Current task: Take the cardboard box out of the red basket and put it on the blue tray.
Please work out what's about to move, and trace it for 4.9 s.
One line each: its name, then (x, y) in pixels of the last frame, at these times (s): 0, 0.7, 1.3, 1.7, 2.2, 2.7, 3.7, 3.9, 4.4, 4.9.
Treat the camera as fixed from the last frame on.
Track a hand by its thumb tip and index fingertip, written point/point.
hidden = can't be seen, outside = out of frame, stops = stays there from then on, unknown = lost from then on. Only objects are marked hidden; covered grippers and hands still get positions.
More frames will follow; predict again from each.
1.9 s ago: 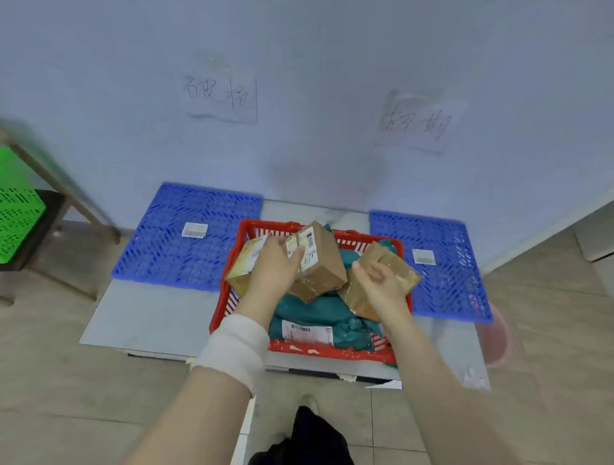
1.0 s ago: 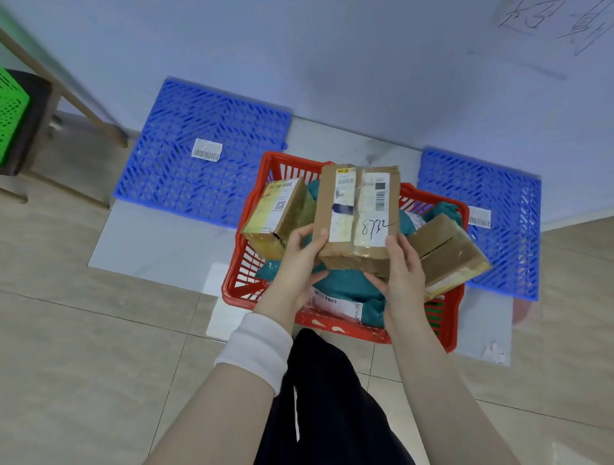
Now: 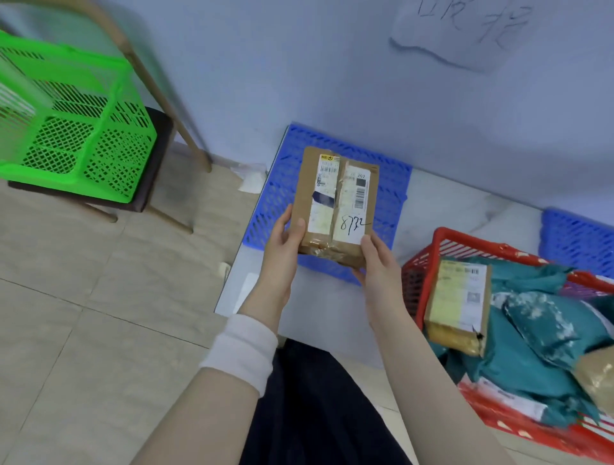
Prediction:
cardboard box marked 8732: (336, 204) (304, 149) (306, 135) stops
small cardboard box with yellow QR label: (459, 306) (459, 306) (459, 306) (459, 306) (459, 306) (467, 301) (469, 298) (492, 293) (416, 210) (361, 189)
left hand: (305, 218)/(299, 203) (283, 158)/(279, 153) (289, 143)/(278, 132) (320, 171)/(312, 150) (421, 273)/(415, 239) (458, 329)/(443, 302) (466, 314)/(455, 315) (489, 315)/(475, 310) (389, 231)/(384, 223) (339, 203)/(335, 192)
right hand: (362, 236)/(364, 227) (312, 171)/(320, 164) (311, 153)/(327, 153) (343, 177)/(364, 168) (453, 289)/(476, 265) (501, 352)/(516, 342) (502, 324)/(487, 312) (527, 327)/(511, 312) (438, 245)/(432, 227) (373, 212)/(375, 205)

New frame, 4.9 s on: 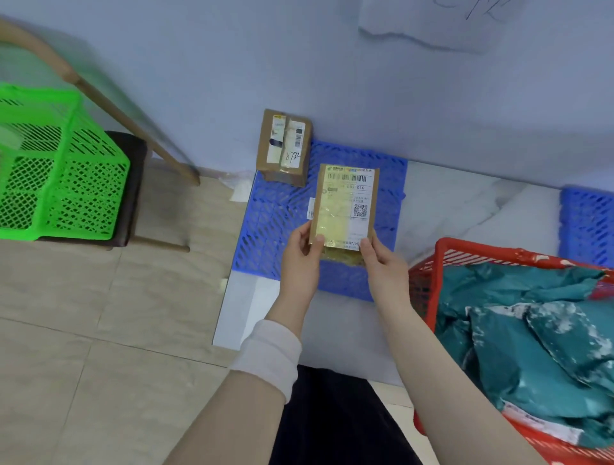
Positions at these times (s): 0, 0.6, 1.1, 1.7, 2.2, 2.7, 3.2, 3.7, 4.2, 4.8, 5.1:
small cardboard box with yellow QR label: (345, 211) (334, 185) (328, 152) stops
taped brown cardboard box with yellow-white label: outside outside outside outside outside outside outside outside outside (515, 313) (474, 257)
left hand: (321, 234)/(316, 219) (317, 199)/(311, 195) (315, 165)/(306, 183) (325, 180)/(308, 188) (419, 251)/(412, 234) outside outside outside outside (516, 358)/(465, 312) (446, 288)/(432, 270)
right hand: (361, 240)/(364, 227) (341, 201)/(341, 200) (338, 166)/(338, 167) (341, 183)/(354, 183) (450, 271)/(460, 253) outside outside outside outside (569, 339)/(534, 323) (523, 284)/(494, 281)

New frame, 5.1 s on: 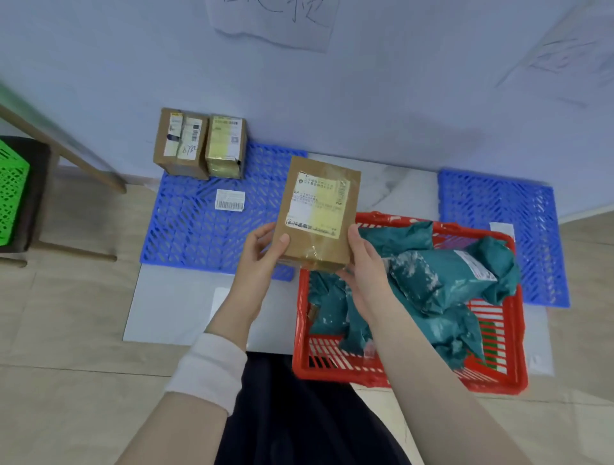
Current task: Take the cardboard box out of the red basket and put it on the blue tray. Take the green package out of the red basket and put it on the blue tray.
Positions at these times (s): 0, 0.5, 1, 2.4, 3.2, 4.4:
taped brown cardboard box with yellow-white label: (318, 213) (288, 155) (271, 160) (263, 150) stops
green package with handwriting on its label: (451, 274) (451, 274) (451, 274) (451, 274) (451, 274) (467, 278)
left hand: (283, 236)/(277, 224) (261, 169)/(260, 175) (250, 170)/(251, 172) (259, 168)/(246, 169) (416, 290)/(402, 277) (423, 257)/(414, 269)
right hand: (347, 228)/(339, 233) (311, 171)/(309, 171) (288, 173)/(279, 174) (279, 160)/(289, 159) (475, 299)/(486, 290) (448, 275)/(443, 286)

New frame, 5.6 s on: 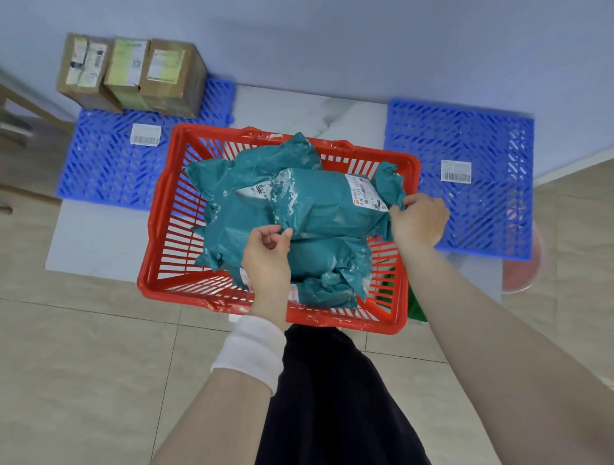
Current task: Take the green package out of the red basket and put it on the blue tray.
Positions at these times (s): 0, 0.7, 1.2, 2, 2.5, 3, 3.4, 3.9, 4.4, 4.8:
green package with handwriting on its label: (334, 203) (327, 243) (520, 274) (558, 194) (524, 157) (522, 150) stops
long green package with white label: (302, 257) (302, 257) (302, 257) (302, 257) (302, 257) (302, 257) (302, 257) (302, 257) (302, 257) (278, 244)
left hand: (285, 227)/(279, 228) (345, 226)/(319, 246) (539, 276)/(502, 246) (553, 194)/(539, 189) (522, 155)/(511, 158) (520, 147)/(492, 144) (542, 165)/(524, 154) (485, 219)/(475, 197) (272, 212)/(259, 195) (256, 221)/(222, 215)
right hand: (397, 202)/(408, 198) (383, 289)/(395, 271) outside/(601, 271) (576, 207)/(580, 196) (537, 169)/(539, 162) (527, 165)/(539, 155) (560, 184)/(582, 164) (497, 230)/(517, 198) (294, 257)/(319, 218) (267, 271)/(292, 219)

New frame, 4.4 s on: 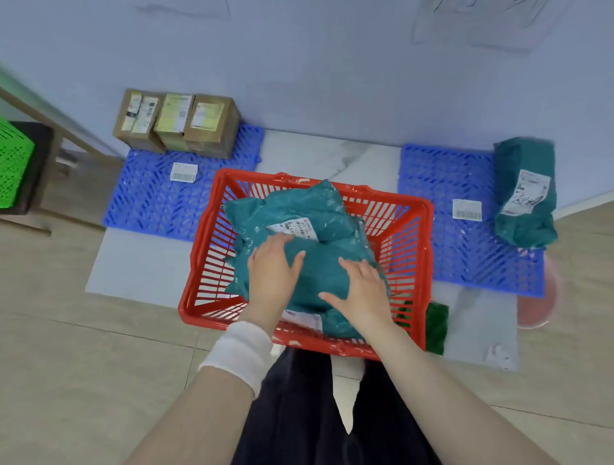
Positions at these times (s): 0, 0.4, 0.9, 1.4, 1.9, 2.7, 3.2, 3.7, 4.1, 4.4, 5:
long green package with white label: (317, 275) (299, 274) (341, 231) (457, 254) (535, 244) (491, 195) (488, 193) stops
left hand: (301, 250)/(290, 233) (284, 255)/(252, 248) (289, 196)/(280, 193) (466, 234)/(448, 223) (535, 236)/(518, 233) (482, 185)/(481, 186) (482, 181)/(469, 179) (464, 216)/(455, 205) (333, 256)/(327, 244) (308, 247)/(291, 223) (293, 225)/(282, 198)
right hand: (319, 290)/(341, 255) (291, 301)/(315, 254) (333, 252)/(351, 224) (520, 231)/(494, 223) (585, 229)/(589, 218) (504, 184)/(528, 173) (507, 185)/(524, 176) (482, 228)/(493, 211) (367, 266)/(384, 243) (334, 263)/(359, 240) (318, 226)/(349, 213)

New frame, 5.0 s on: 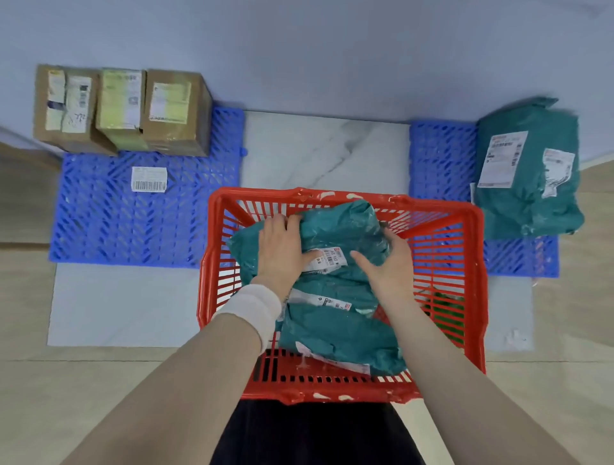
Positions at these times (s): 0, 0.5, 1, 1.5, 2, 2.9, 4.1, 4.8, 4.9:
green package with white label: (317, 242) (333, 245) (526, 234) (570, 216) (494, 152) (489, 150) stops
green package with white label: (338, 340) (338, 340) (338, 340) (338, 340) (338, 340) (338, 340) (329, 320) (426, 258) (450, 254)
left hand: (317, 248)/(297, 214) (339, 263)/(317, 225) (563, 248)/(537, 228) (590, 221)/(552, 214) (480, 168)/(468, 158) (528, 195)/(519, 179) (315, 326)/(309, 303) (475, 297)/(387, 261) (519, 292)/(455, 261)
right hand: (353, 250)/(386, 228) (383, 275)/(426, 265) (555, 270)/(561, 260) (597, 232)/(592, 228) (512, 165)/(513, 174) (536, 202)/(539, 195) (358, 333)/(359, 330) (515, 303)/(529, 305) (540, 294)/(553, 296)

